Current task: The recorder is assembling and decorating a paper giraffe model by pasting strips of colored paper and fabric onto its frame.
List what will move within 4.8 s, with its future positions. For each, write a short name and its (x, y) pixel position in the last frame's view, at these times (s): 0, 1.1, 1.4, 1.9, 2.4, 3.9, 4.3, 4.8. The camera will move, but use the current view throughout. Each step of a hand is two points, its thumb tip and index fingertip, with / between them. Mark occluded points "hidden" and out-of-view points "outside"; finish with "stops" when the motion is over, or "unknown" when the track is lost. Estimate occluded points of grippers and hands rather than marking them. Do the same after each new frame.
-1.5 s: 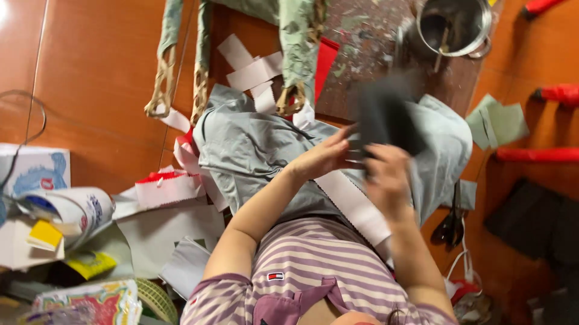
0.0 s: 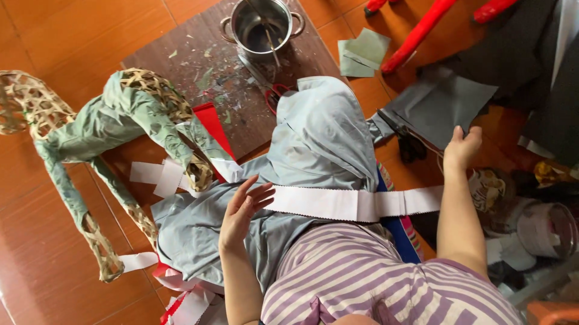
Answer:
bamboo and green paper giraffe model: (100, 128) (100, 128) (100, 128) (100, 128) (100, 128) (200, 126) stops
black paper sheet: (445, 107) (440, 129) (422, 124) stops
black paper sheet: hidden hidden (392, 121) (272, 167) (260, 179) (217, 160) (225, 163) (228, 161)
left hand: (250, 197)/(257, 177) (275, 193)/(283, 178) (292, 192)/(298, 174) (250, 181)/(262, 174) (229, 198)/(243, 187) (207, 152)/(198, 144) (208, 147)/(201, 136) (212, 149)/(208, 138)
right hand: (458, 124)/(466, 124) (464, 140)/(466, 142) (375, 142)/(384, 146) (293, 156)/(292, 149) (273, 168)/(264, 143) (200, 141)/(210, 136) (208, 143)/(216, 140) (253, 178)/(244, 162)

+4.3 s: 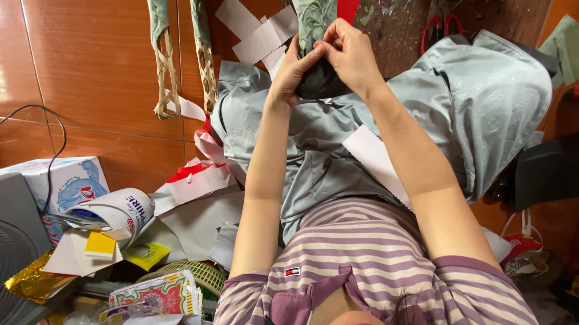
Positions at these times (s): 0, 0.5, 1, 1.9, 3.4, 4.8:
bamboo and green paper giraffe model: (314, 18) (313, 19) (311, 10) (310, 13) outside (311, 12)
black paper sheet: (318, 77) (322, 76) (315, 76) (316, 83) (316, 54) (306, 98)
left hand: (318, 47)/(310, 28) (319, 52)/(317, 35) (317, 54)/(317, 39) (315, 56)/(318, 47) (316, 48)/(321, 36) (259, 84)/(279, 78)
right hand: (318, 43)/(329, 44) (335, 111)/(334, 88) (337, 66)/(344, 39) (319, 61)/(324, 57) unknown

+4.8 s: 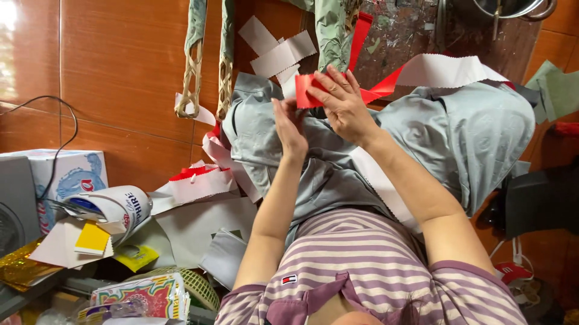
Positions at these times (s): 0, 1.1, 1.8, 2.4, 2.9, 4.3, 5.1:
bamboo and green paper giraffe model: (333, 32) (333, 32) (340, 43) (337, 42) (334, 34) (318, 21) (312, 8)
black paper sheet: (315, 110) (315, 110) (337, 112) (335, 111) (331, 111) hidden (303, 119)
red paper strip with white backing: (394, 81) (390, 94) (388, 90) (385, 88) (384, 81) (378, 64) (280, 57)
left hand: (275, 98)/(294, 95) (314, 99)/(307, 92) (345, 97)/(341, 89) (337, 97)/(337, 87) (319, 101)/(286, 77) (329, 89)/(316, 76) (267, 25)/(234, 4)
right hand: (325, 102)/(310, 86) (357, 96)/(357, 92) (357, 101)/(357, 102) (329, 79)/(328, 80) (332, 80)/(326, 74) (328, 75)/(322, 75) (315, 70)/(320, 57)

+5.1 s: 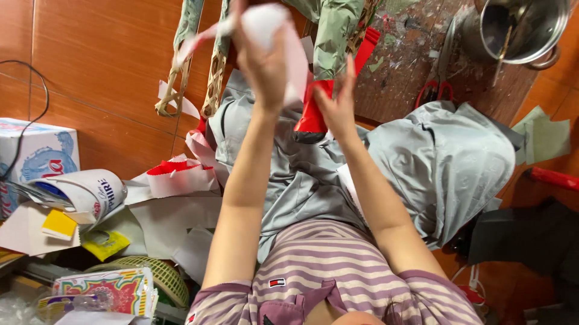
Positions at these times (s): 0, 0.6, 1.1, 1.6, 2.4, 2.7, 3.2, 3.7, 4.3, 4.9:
bamboo and green paper giraffe model: (333, 27) (312, 16) (314, 16) (308, 4) outside outside outside outside outside outside
black paper sheet: (309, 135) (304, 138) (308, 140) (306, 139) (311, 136) (310, 137) (315, 137) (314, 147) (320, 149) (324, 149)
red paper strip with white backing: (291, 68) (339, 84) (318, 103) (312, 98) (333, 69) (334, 70) (323, 92) (324, 98) (328, 100) (334, 98)
wooden glue stick: (505, 47) (505, 47) (505, 47) (505, 47) (505, 47) (505, 47) (505, 47) (505, 47) (549, 40) (511, 42)
left hand: (284, 35)/(255, 10) (328, 88)/(311, 58) (333, 97)/(319, 69) (307, 79)/(265, 38) (340, 65)/(326, 46) (343, 72)/(313, 35) (340, 76)/(306, 38) (314, 42)/(319, 39) (322, 30)/(331, 19) (313, 29)/(321, 21)
right hand: (324, 84)/(328, 71) (342, 82)/(337, 86) (317, 71)/(318, 71) (315, 72)/(315, 66) (360, 61)/(354, 58) (359, 68)/(353, 66) (337, 28)/(323, 45) (345, 39)/(327, 49) (521, 81)/(525, 76) (516, 100)/(501, 90)

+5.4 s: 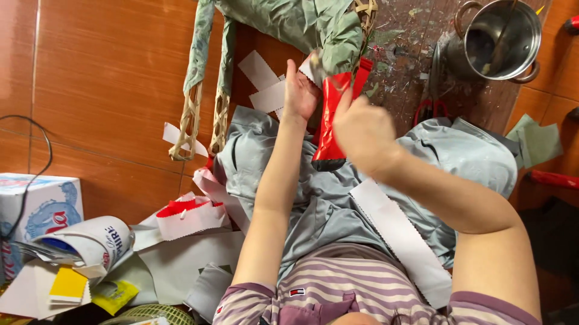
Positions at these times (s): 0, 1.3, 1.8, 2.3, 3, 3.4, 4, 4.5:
bamboo and green paper giraffe model: (280, 20) (281, 18) (282, 16) (284, 15) (281, 18) (284, 21) (323, 5) outside
black paper sheet: (328, 164) (326, 162) (319, 162) (319, 161) (320, 159) (324, 158) (386, 108) (507, 85)
red paper strip with white backing: (331, 116) (332, 115) (327, 112) (328, 121) (328, 110) (334, 113) (391, 65) (499, 44)
wooden glue stick: (333, 83) (499, 39) (472, 76) stops
left hand: (291, 59)/(315, 51) (306, 58)/(319, 50) (304, 58)/(315, 47) (339, 57)/(304, 33) (310, 54)/(311, 45) (322, 49)/(294, 19) (190, 109)/(188, 93) (281, 121)/(281, 112)
right hand: (354, 116)/(354, 89) (481, 87)/(483, 91) (325, 135)/(350, 103) (315, 135)/(333, 103) (316, 133)/(333, 103) (320, 131)/(338, 102) (355, 112)/(371, 86) (509, 169)/(509, 166)

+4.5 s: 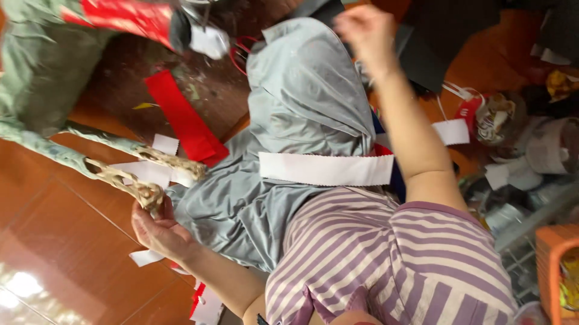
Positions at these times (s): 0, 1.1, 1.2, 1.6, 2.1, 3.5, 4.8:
bamboo and green paper giraffe model: (45, 72) (70, 83) (70, 84) (109, 170) (109, 170) (109, 170) (96, 175)
black paper sheet: (179, 30) (186, 34) (187, 37) (171, 42) (171, 42) (171, 42) (180, 43)
black paper sheet: (317, 11) (317, 11) (325, 25) (308, 9) (197, 158) (141, 222) (132, 213)
red paper strip with white backing: (122, 16) (137, 27) (136, 27) (123, 39) (123, 39) (123, 39) (144, 43)
left hand: (139, 211)/(137, 200) (186, 198)/(189, 195) (189, 200)/(190, 195) (200, 199)/(199, 194) (249, 164)/(250, 160) (179, 199)/(190, 177) (158, 182)/(139, 189)
right hand: (341, 24)/(339, 21) (365, 35)/(370, 32) (357, 32)/(364, 20) (343, 11)/(346, 10) (248, 174)/(250, 167) (211, 181)/(170, 189) (158, 174)/(162, 166)

